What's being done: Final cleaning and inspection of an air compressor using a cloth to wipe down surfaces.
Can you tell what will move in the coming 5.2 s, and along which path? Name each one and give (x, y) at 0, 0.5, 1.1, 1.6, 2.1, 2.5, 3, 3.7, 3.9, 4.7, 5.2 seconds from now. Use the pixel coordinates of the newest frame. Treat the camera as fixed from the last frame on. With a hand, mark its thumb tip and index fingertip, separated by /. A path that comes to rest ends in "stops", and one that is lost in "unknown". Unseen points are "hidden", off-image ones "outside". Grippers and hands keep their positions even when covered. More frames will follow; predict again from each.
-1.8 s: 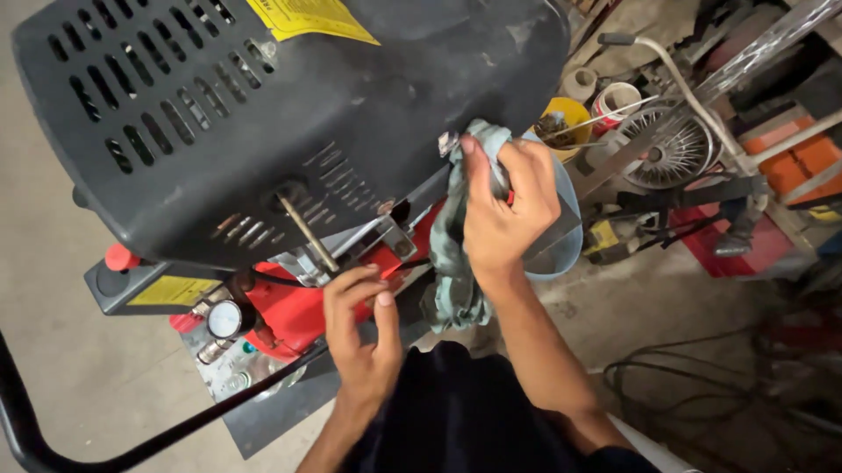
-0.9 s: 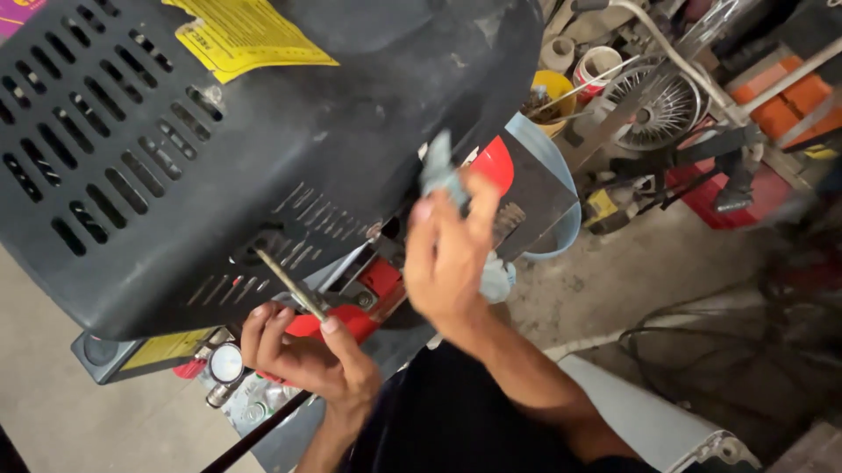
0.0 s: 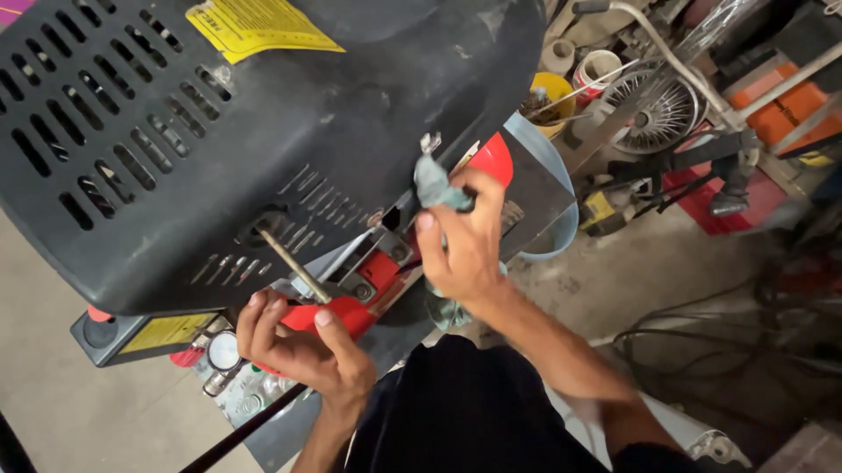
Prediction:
light teal cloth rag: (441, 188) (442, 184) (446, 184) (436, 178) (438, 190) (441, 174) (429, 185) (423, 183) (429, 172) (439, 165) (483, 247)
left hand: (316, 315)/(282, 303) (312, 320)/(278, 309) (318, 330)/(281, 321) (310, 335)/(275, 326) (316, 331)/(279, 320) (309, 332)/(270, 321) (309, 330)/(274, 319) (313, 327)/(277, 317) (305, 322)/(268, 313) (308, 319)/(269, 310) (446, 317)/(423, 274)
right hand: (429, 210)/(428, 209) (431, 203)/(435, 210) (428, 212)/(424, 211) (421, 213)/(420, 219) (426, 214)/(425, 223) (423, 211)/(419, 221) (418, 220)/(412, 223) (414, 213)/(412, 218) (419, 206)/(416, 214) (419, 203)/(414, 209) (526, 200)/(507, 210)

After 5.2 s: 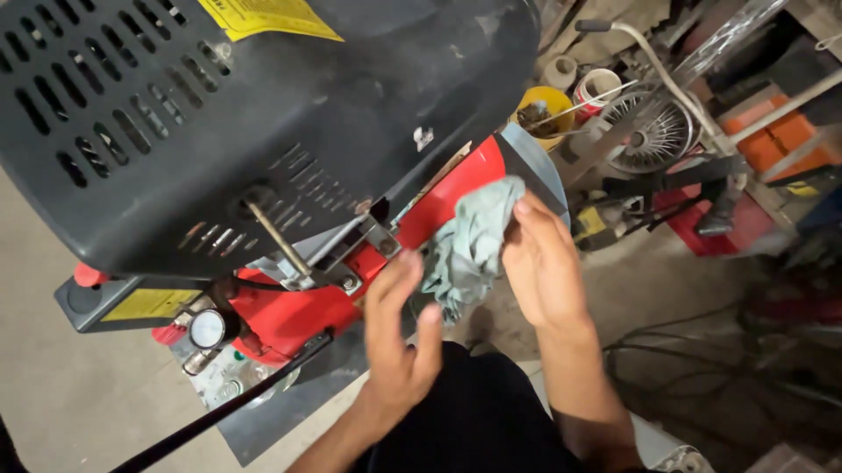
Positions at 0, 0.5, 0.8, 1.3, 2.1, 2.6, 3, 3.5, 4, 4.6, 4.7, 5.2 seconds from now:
light teal cloth rag: (470, 246) (466, 276) (492, 275) (517, 271) (479, 270) (470, 250) (448, 170) (399, 213) (451, 196) (445, 168) (423, 193) (404, 219)
left hand: (428, 311)/(409, 268) (469, 286)/(464, 282) (479, 295)/(483, 282) (502, 317)/(497, 310) (460, 284)/(475, 279) (420, 307)/(429, 292) (298, 327)/(290, 326) (299, 317)/(296, 320) (275, 303)/(233, 296) (253, 268)/(210, 259) stops
right hand: (514, 203)/(494, 211) (555, 261)/(546, 238) (516, 271)/(514, 258) (508, 265)/(519, 248) (490, 258)/(482, 248) (500, 221)/(491, 214) (447, 137)/(452, 126) (402, 191)/(410, 183) (451, 146)/(458, 149) (424, 157)/(433, 150) (431, 156)/(431, 150) (410, 180)/(418, 172)

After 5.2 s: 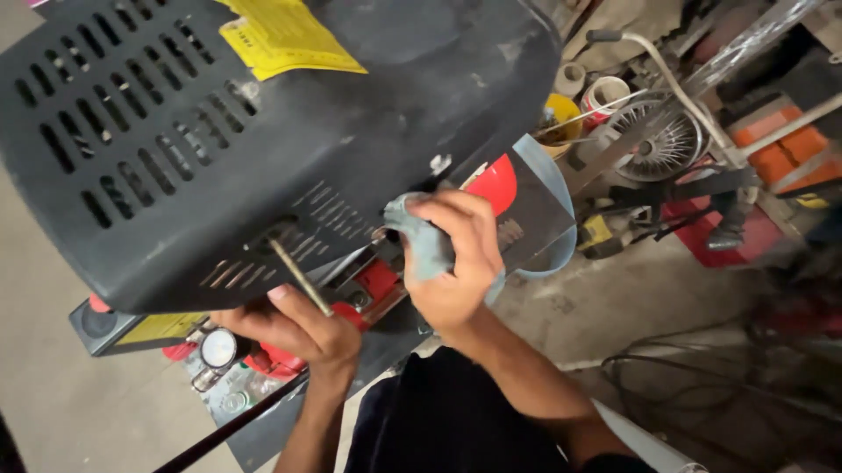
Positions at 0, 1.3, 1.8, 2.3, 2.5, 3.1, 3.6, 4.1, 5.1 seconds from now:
light teal cloth rag: (424, 239) (439, 227) (431, 225) (418, 235) (476, 247) (463, 220) (475, 248) (516, 203) (521, 199)
left hand: (269, 285)/(232, 276) (264, 291)/(222, 282) (269, 290)/(230, 281) (265, 291)/(220, 282) (270, 289)/(231, 277) (273, 288)/(236, 272) (407, 307)/(396, 303) (492, 209)/(439, 164) (485, 207)/(446, 155)
right hand: (431, 199)/(439, 192) (435, 180)/(449, 175) (451, 202)/(433, 184) (439, 208)/(420, 194) (530, 116)/(544, 109) (439, 152)/(485, 144) (518, 141)/(527, 138) (529, 147)/(539, 137) (521, 142)/(530, 134)

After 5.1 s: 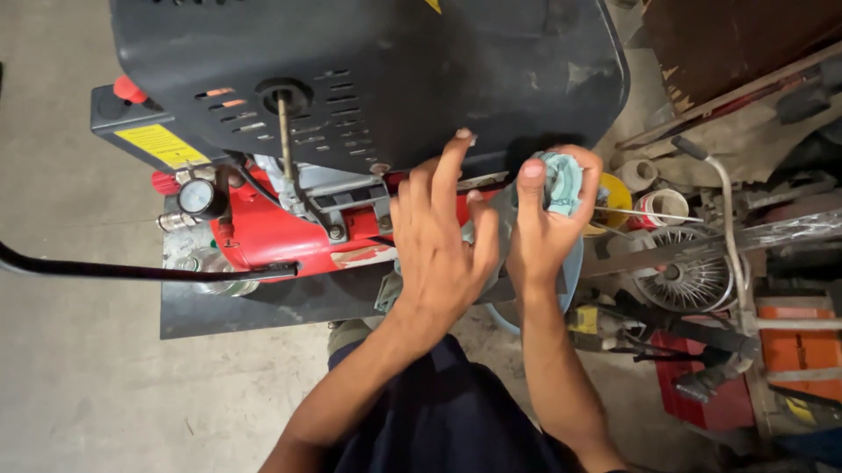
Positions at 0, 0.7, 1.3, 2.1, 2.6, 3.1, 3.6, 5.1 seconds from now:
light teal cloth rag: (510, 217) (479, 261) (479, 267) (487, 271) (481, 272) (480, 270) (493, 260) (253, 305)
clear plastic bottle: (217, 271) (217, 271) (217, 271) (217, 271) (217, 271) (217, 271) (217, 271) (185, 266)
left hand: (475, 206)/(464, 139) (458, 155)/(470, 132) (464, 154)/(470, 133) (468, 140)/(470, 136) (471, 156)/(468, 145) (463, 155)/(464, 141) (484, 246)/(482, 230) (221, 297)/(175, 234)
right hand: (536, 164)/(550, 166) (536, 162)/(555, 157) (540, 161)/(553, 160) (549, 167)/(557, 170) (539, 163)/(553, 162) (537, 163)/(549, 163) (541, 161)/(555, 161) (196, 316)/(214, 304)

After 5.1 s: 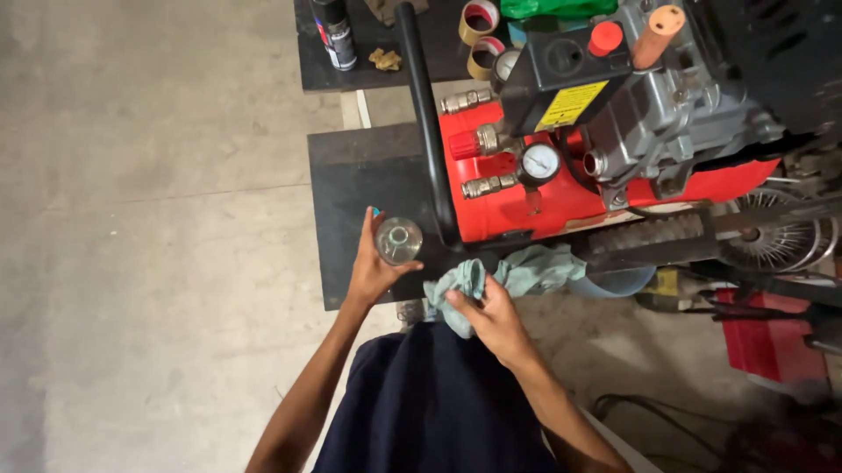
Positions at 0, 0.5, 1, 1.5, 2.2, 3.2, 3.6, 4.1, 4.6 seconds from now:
light teal cloth rag: (507, 279) (508, 277) (525, 278) (535, 274) (555, 293) outside (816, 191) (819, 191) outside
clear plastic bottle: (397, 240) (406, 281) (423, 304) (432, 287) (402, 248) (422, 254) stops
left hand: (423, 271)/(371, 208) (424, 309)/(403, 255) (428, 332)/(426, 283) (434, 317)/(428, 260) (422, 262)/(387, 229) (451, 310)/(435, 297) (471, 306)/(462, 291) (584, 296)/(591, 287) (652, 186)/(629, 139)
right hand: (447, 290)/(456, 278) (446, 278)/(457, 268) (486, 301)/(489, 293) (480, 293)/(486, 284) (597, 296)/(587, 304) outside outside outside outside

